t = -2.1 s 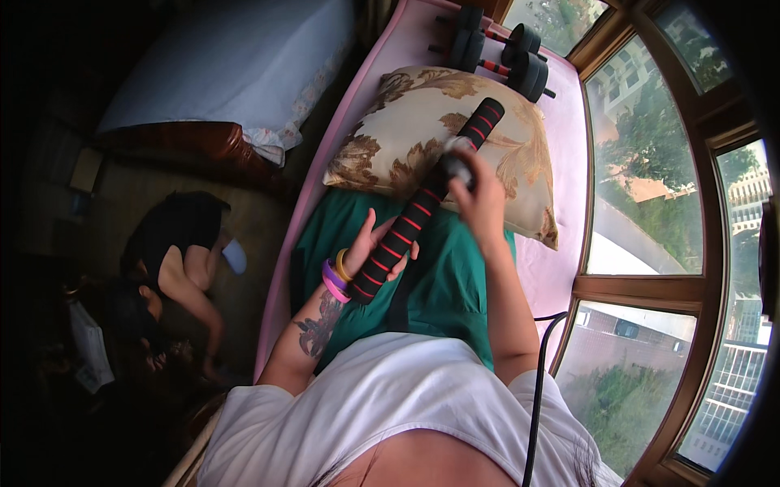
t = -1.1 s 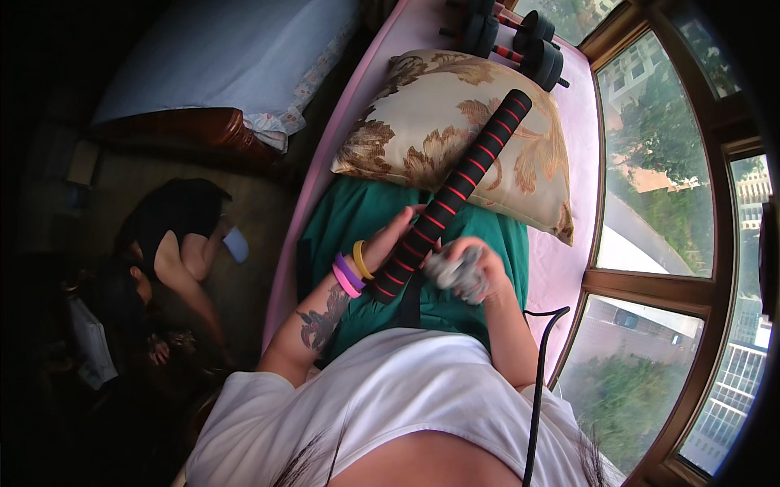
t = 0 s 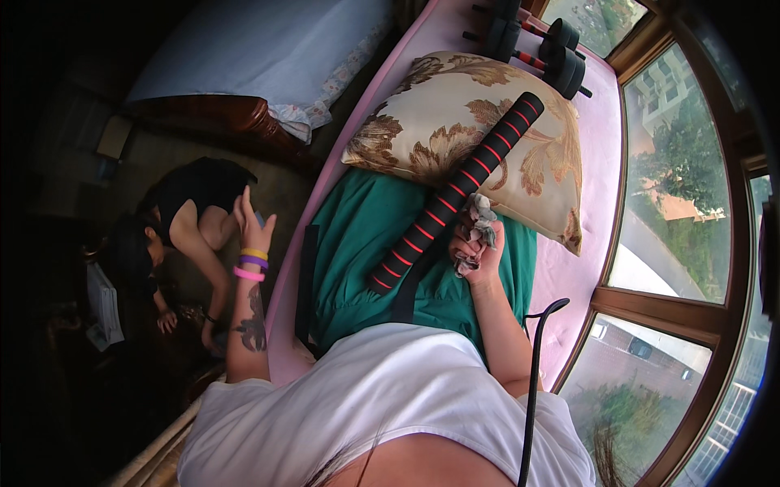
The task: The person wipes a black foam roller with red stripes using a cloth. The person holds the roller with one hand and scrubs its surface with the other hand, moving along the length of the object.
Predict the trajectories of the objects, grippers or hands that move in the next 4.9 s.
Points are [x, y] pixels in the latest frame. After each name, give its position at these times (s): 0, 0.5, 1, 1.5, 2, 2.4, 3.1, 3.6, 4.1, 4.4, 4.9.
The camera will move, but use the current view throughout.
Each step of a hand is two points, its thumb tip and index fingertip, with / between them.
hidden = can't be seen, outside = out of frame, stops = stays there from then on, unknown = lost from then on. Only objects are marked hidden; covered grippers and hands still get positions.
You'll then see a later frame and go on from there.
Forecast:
black foam roller with red stripes: [458, 192] [458, 192] [458, 192] [458, 192] [458, 192] [458, 192] [458, 192] [476, 197] [474, 203] [473, 198] [459, 187]
crumpled gray cloth: [477, 229] [478, 229] [477, 229] [476, 230] [475, 232] [478, 233] [484, 220] [411, 295] [493, 238] [460, 267] [497, 197]
left hand: [267, 211]/[252, 190] [445, 198]/[442, 192] [338, 195]/[334, 195] [321, 203]/[318, 199] [368, 185]/[362, 178] [309, 184]/[304, 192] [320, 217]/[327, 206] [412, 287]/[404, 259] [453, 261]/[449, 221] [451, 261]/[444, 226] [426, 209]/[461, 222]
right hand: [489, 221]/[475, 216] [491, 221]/[479, 212] [486, 223]/[472, 216] [488, 220]/[476, 217] [491, 224]/[477, 220] [492, 225]/[478, 219] [499, 214]/[488, 193] [413, 295]/[400, 284] [500, 245]/[494, 221] [473, 263]/[457, 243] [509, 199]/[497, 177]

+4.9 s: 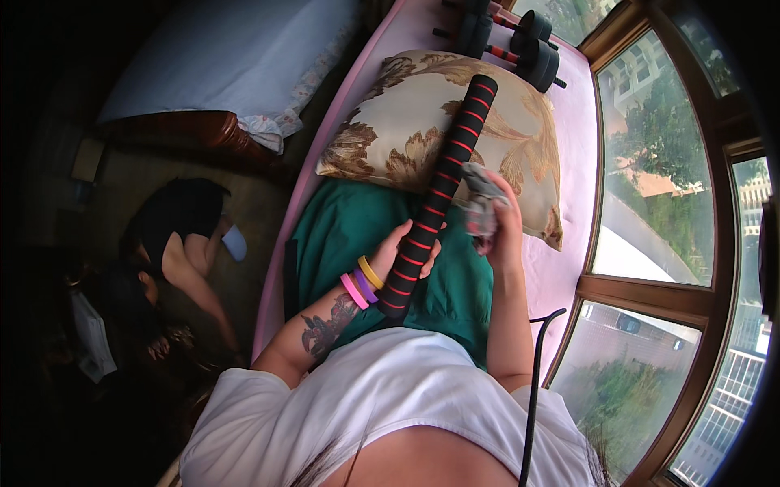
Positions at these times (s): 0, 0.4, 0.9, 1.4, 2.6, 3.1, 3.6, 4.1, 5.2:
black foam roller with red stripes: [441, 192] [441, 193] [434, 185] [431, 185] [417, 181] [419, 181] [417, 182] [429, 198] [408, 196]
crumpled gray cloth: [481, 201] [422, 270] [458, 199] [442, 183] [447, 131] [456, 130] [483, 188] [398, 289] [396, 286]
left hand: [409, 216]/[445, 227] [407, 224]/[436, 244] [404, 216]/[435, 234] [397, 216]/[429, 233] [389, 213]/[428, 223] [381, 210]/[421, 222] [393, 216]/[426, 223] [394, 207]/[438, 231] [386, 203]/[412, 220]
right hand: [493, 203]/[481, 180] [438, 276]/[415, 257] [466, 200]/[472, 174] [439, 203]/[440, 172] [449, 146]/[447, 128] [456, 149]/[450, 132] [496, 177]/[483, 161] [415, 294]/[389, 277] [413, 283]/[382, 269]

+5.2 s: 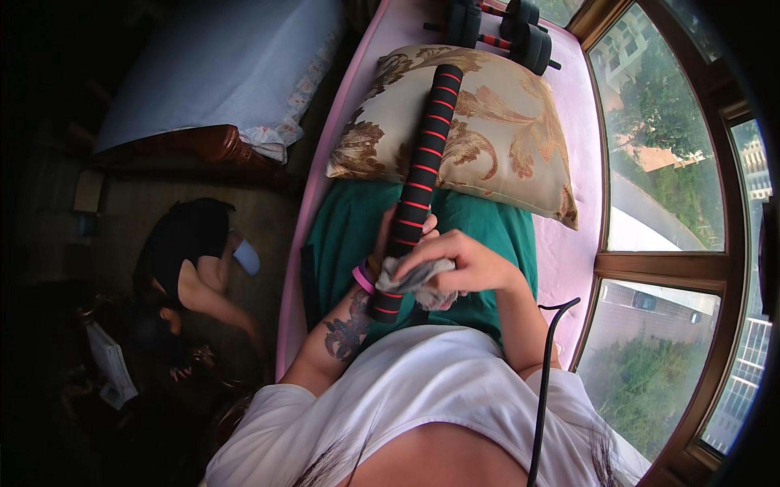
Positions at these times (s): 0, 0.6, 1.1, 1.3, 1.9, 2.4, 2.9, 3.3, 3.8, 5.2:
black foam roller with red stripes: [418, 191] [420, 189] [420, 188] [420, 187] [427, 187] [410, 189] [418, 188] [428, 193] [429, 194] [446, 191]
crumpled gray cloth: [418, 280] [470, 203] [439, 260] [450, 205] [419, 224] [460, 207] [443, 228] [428, 242] [437, 249] [482, 215]
left hand: [397, 200]/[425, 215] [403, 201]/[438, 204] [405, 202]/[431, 217] [402, 209]/[431, 221] [386, 199]/[434, 209] [392, 203]/[424, 211] [398, 209]/[428, 214] [406, 206]/[442, 223] [410, 203]/[443, 220] [426, 219]/[417, 188]
right hand: [435, 275]/[403, 265] [477, 204]/[469, 179] [459, 264]/[430, 249] [454, 229]/[442, 193] [427, 264]/[413, 242] [465, 222]/[451, 191] [461, 242]/[436, 209] [445, 256]/[422, 227] [456, 251]/[427, 229] [498, 200]/[480, 199]

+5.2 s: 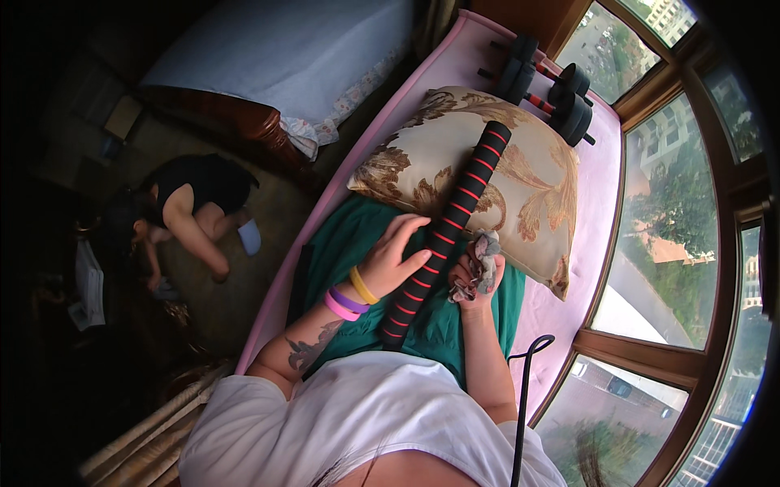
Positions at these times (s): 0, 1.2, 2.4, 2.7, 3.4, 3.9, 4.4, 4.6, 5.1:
black foam roller with red stripes: [447, 234] [447, 234] [452, 220] [461, 225] stops
crumpled gray cloth: [479, 264] [482, 255] [487, 267] [479, 204] [482, 220] [457, 238] [513, 216] [499, 210] [453, 279]
left hand: [426, 254]/[427, 222] [289, 201]/[279, 188] [442, 265]/[455, 246] [457, 274]/[448, 232] [457, 275]/[454, 241] [458, 282]/[455, 239] [445, 266]/[455, 245] [436, 263]/[462, 256] [437, 244]/[452, 239]
right hand: [498, 254]/[482, 250] [495, 247]/[480, 243] [502, 254]/[482, 236] [478, 223]/[485, 191] [484, 238]/[483, 203] [456, 260]/[454, 232] [522, 223]/[530, 198] [501, 221]/[511, 189] [466, 281]/[454, 256]

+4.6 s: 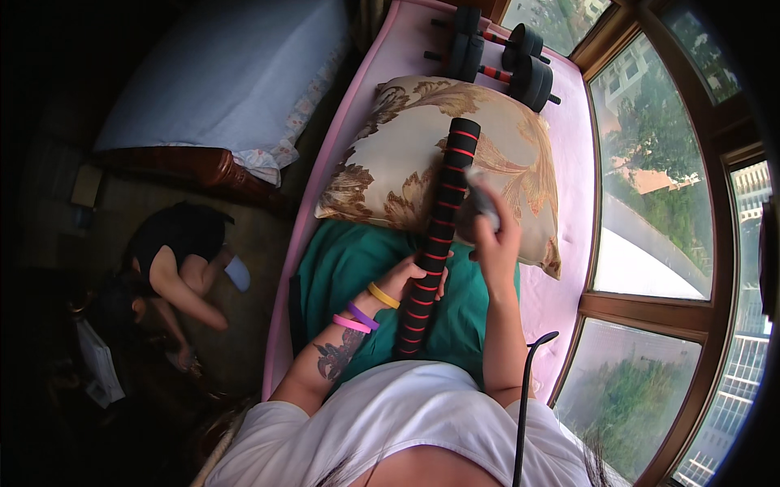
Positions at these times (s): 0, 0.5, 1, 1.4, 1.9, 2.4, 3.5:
black foam roller with red stripes: [439, 239] [436, 236] [430, 237] [429, 237] [430, 237] [431, 238] [420, 238]
crumpled gray cloth: [477, 207] [444, 287] [462, 190] [450, 218] [424, 246] [428, 250] [446, 219]
left hand: [425, 272]/[450, 256] [421, 251]/[435, 240] [416, 243]/[435, 249] [410, 241]/[431, 245] [409, 240]/[429, 239] [414, 239]/[433, 237] [402, 240]/[433, 249]
right hand: [481, 218]/[485, 182] [458, 286]/[441, 263] [459, 211]/[465, 174] [440, 255]/[440, 218] [423, 276]/[419, 249] [433, 273]/[424, 245] [440, 251]/[444, 209]

